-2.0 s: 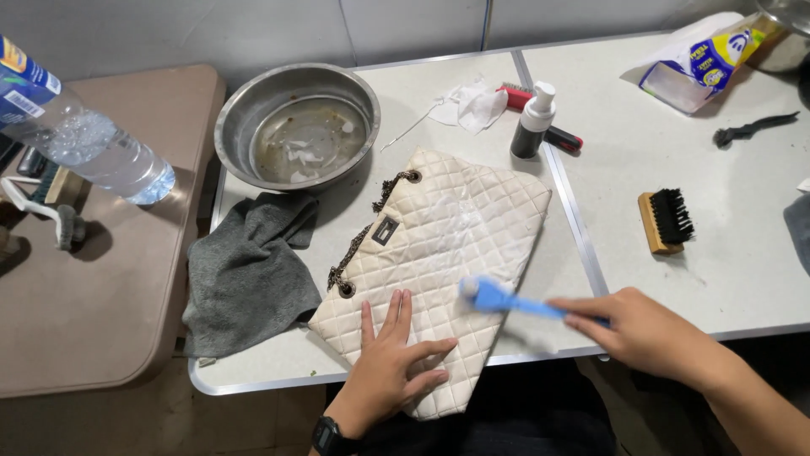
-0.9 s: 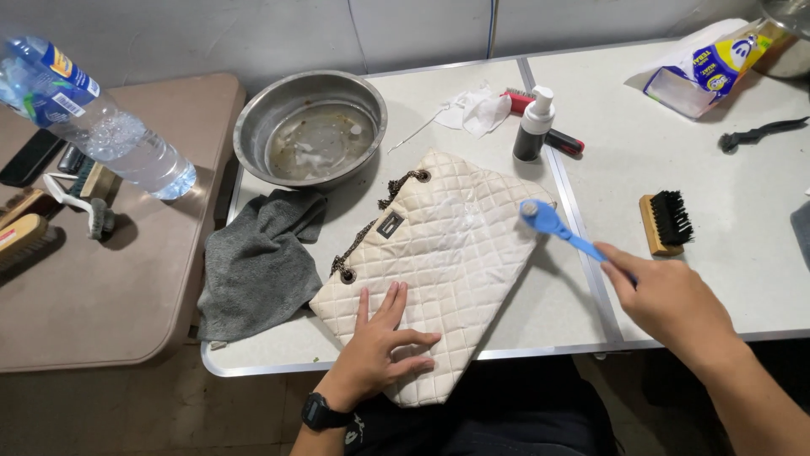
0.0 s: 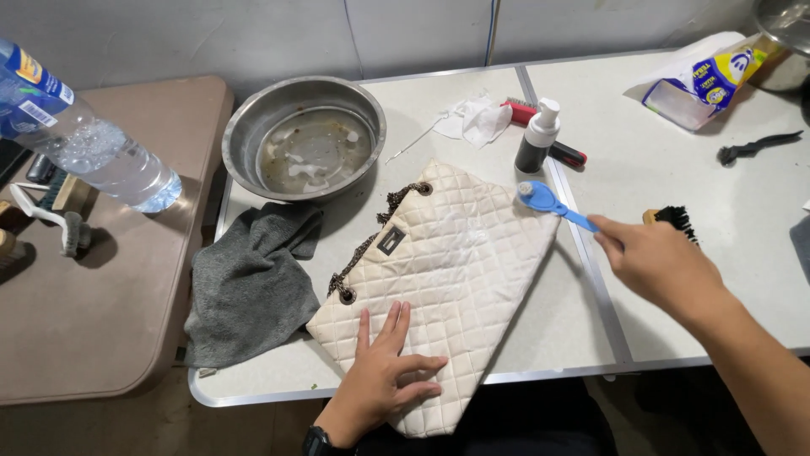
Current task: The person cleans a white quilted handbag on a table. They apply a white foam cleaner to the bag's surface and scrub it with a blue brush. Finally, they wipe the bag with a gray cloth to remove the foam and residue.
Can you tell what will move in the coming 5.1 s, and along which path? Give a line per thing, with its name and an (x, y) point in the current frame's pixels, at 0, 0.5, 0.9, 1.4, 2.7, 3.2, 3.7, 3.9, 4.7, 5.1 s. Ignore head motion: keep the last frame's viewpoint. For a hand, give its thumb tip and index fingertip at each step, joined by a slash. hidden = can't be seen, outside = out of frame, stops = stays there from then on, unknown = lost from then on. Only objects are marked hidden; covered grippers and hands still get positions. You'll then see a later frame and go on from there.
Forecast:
blue long-handled brush: (559, 209) (531, 209) (475, 277) (473, 220) (516, 200) (543, 198) (563, 209) (556, 208) (524, 206) (542, 234)
left hand: (441, 388)/(446, 365) (440, 387)/(446, 362) (441, 387)/(445, 363) (443, 367)/(437, 333) stops
right hand: (606, 235)/(583, 223) (571, 230)/(554, 231) (522, 292)/(508, 282) (511, 238)/(497, 247) (555, 212)/(536, 208) (583, 208)/(566, 211) (611, 221)/(592, 224) (604, 217)/(587, 219) (567, 222)/(563, 247) (587, 255)/(572, 255)

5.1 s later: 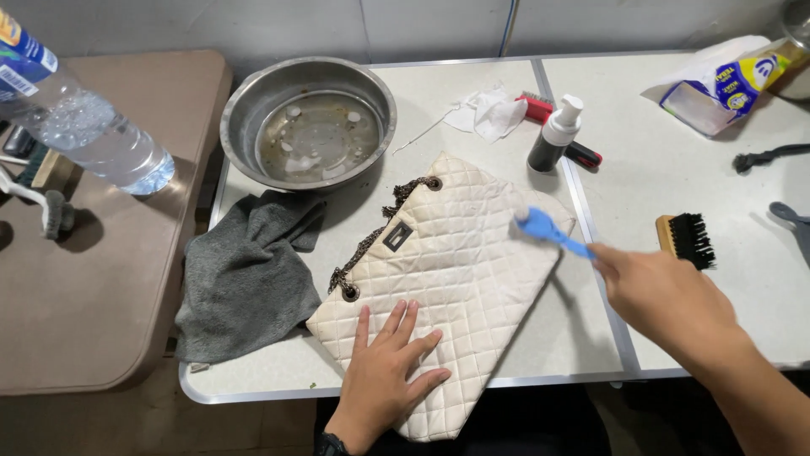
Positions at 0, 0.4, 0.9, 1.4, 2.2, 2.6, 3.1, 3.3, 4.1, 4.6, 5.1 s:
blue long-handled brush: (558, 237) (561, 228) (511, 260) (508, 325) (595, 245) (594, 242) (585, 267) (574, 250) (523, 225) (542, 201) (582, 218)
right hand: (606, 261)/(588, 259) (606, 253)/(584, 239) (552, 279)/(530, 268) (567, 349)/(542, 331) (646, 286)/(628, 260) (640, 289)/(623, 268) (636, 304)/(615, 283) (617, 291)/(601, 271) (566, 233)/(550, 234) (589, 217)/(563, 220) (629, 245)/(620, 253)

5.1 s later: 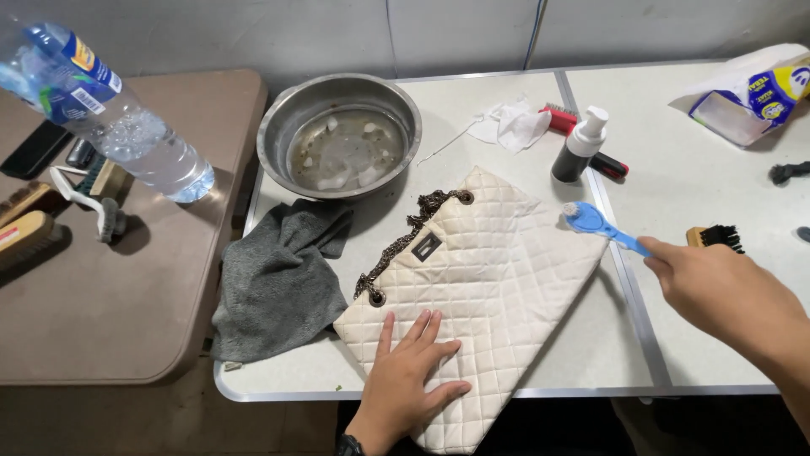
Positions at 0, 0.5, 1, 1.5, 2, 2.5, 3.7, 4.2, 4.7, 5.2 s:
blue long-handled brush: (609, 231) (600, 265) (551, 305) (587, 271) (574, 252) (600, 270) (615, 285) (585, 292) (532, 318) (565, 264)
right hand: (657, 259)/(649, 267) (651, 289)/(628, 279) (606, 333)/(581, 314) (626, 315)/(620, 290) (601, 303)/(600, 272) (644, 334)/(634, 298) (676, 342)/(653, 301) (652, 324)/(622, 299) (586, 345)/(561, 327) (611, 289)/(592, 278)

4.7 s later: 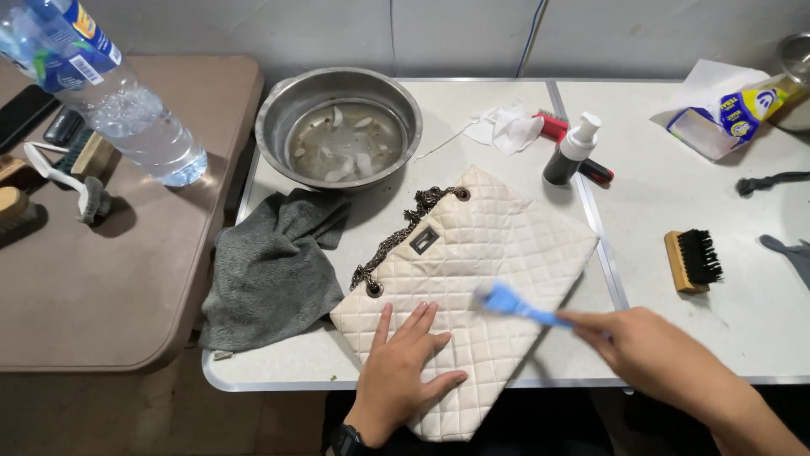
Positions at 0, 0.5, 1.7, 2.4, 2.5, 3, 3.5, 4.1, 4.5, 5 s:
blue long-handled brush: (524, 310) (556, 259) (495, 270) (373, 145) (372, 148) (386, 132) (494, 216) (487, 200) (496, 216) (479, 202)
right hand: (576, 335)/(551, 319) (599, 283)/(581, 273) (542, 284)/(525, 277) (403, 147)/(396, 152) (400, 147)/(392, 154) (420, 140)/(406, 140) (540, 235)/(525, 222) (527, 228)/(516, 209) (536, 234)/(522, 226) (517, 215)/(502, 207)

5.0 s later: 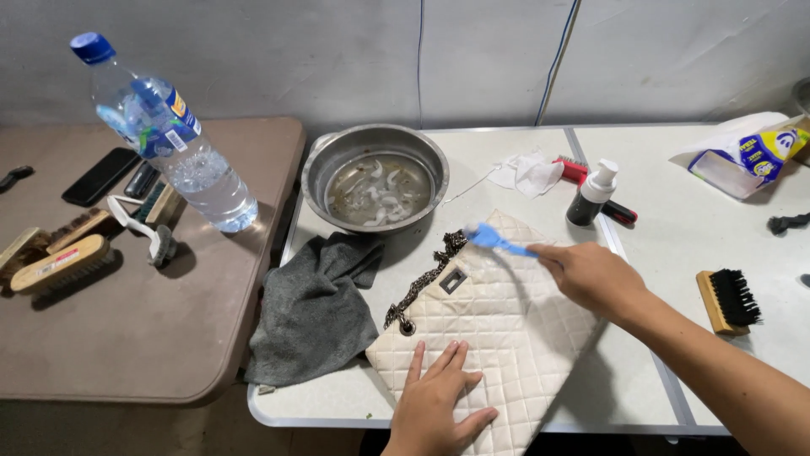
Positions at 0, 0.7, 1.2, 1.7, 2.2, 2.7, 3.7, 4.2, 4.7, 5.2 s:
blue long-handled brush: (505, 244) (511, 236) (518, 233) (526, 232) (541, 226) (544, 232) (597, 283) (566, 356) (604, 321) (594, 328)
left hand: (495, 413)/(478, 379) (496, 409)/(479, 375) (496, 409)/(480, 378) (496, 411)/(478, 377) (496, 410)/(479, 376) (496, 410)/(478, 377) (496, 410)/(478, 372) (496, 411)/(479, 375) (499, 417)/(480, 377) outside/(552, 411)
right hand: (543, 257)/(528, 249) (545, 245)/(532, 239) (555, 242)/(540, 235) (567, 241)/(549, 236) (579, 234)/(562, 233) (578, 244)/(561, 251) (659, 308)/(621, 307) (620, 378)/(594, 359) (653, 365)/(632, 336) (643, 376)/(621, 345)

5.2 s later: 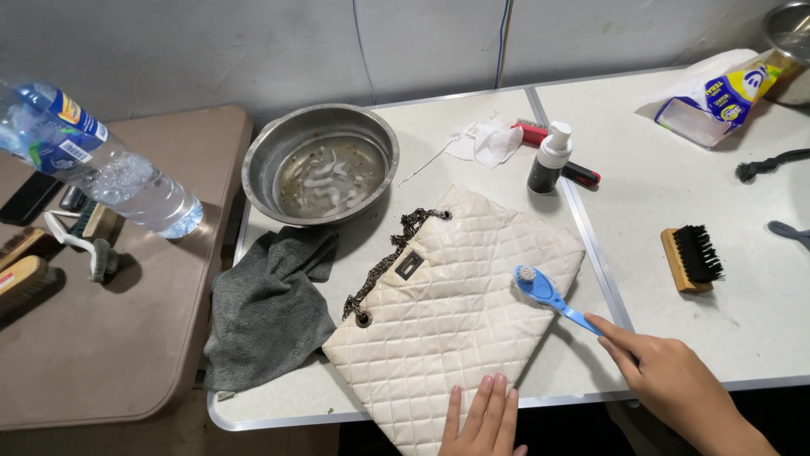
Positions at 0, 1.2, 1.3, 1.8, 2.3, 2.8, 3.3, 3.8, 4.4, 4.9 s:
blue long-handled brush: (557, 301) (468, 285) (483, 235) (457, 231) (458, 263) (459, 281) (455, 275) (460, 252) (457, 212) (460, 207)
left hand: (531, 445)/(515, 391) (516, 437)/(514, 389) (515, 440)/(515, 392) (520, 438)/(517, 393) (516, 438)/(516, 395) (525, 440)/(516, 390) (526, 435)/(517, 391) (523, 448)/(516, 394) stops
right hand: (605, 347)/(585, 316) (509, 303)/(493, 288) (521, 263)/(507, 246) (494, 247)/(477, 241) (502, 269)/(481, 268) (509, 309)/(488, 287) (506, 303)/(481, 283) (501, 274)/(481, 259) (503, 243)/(477, 230) (506, 239)/(479, 225)

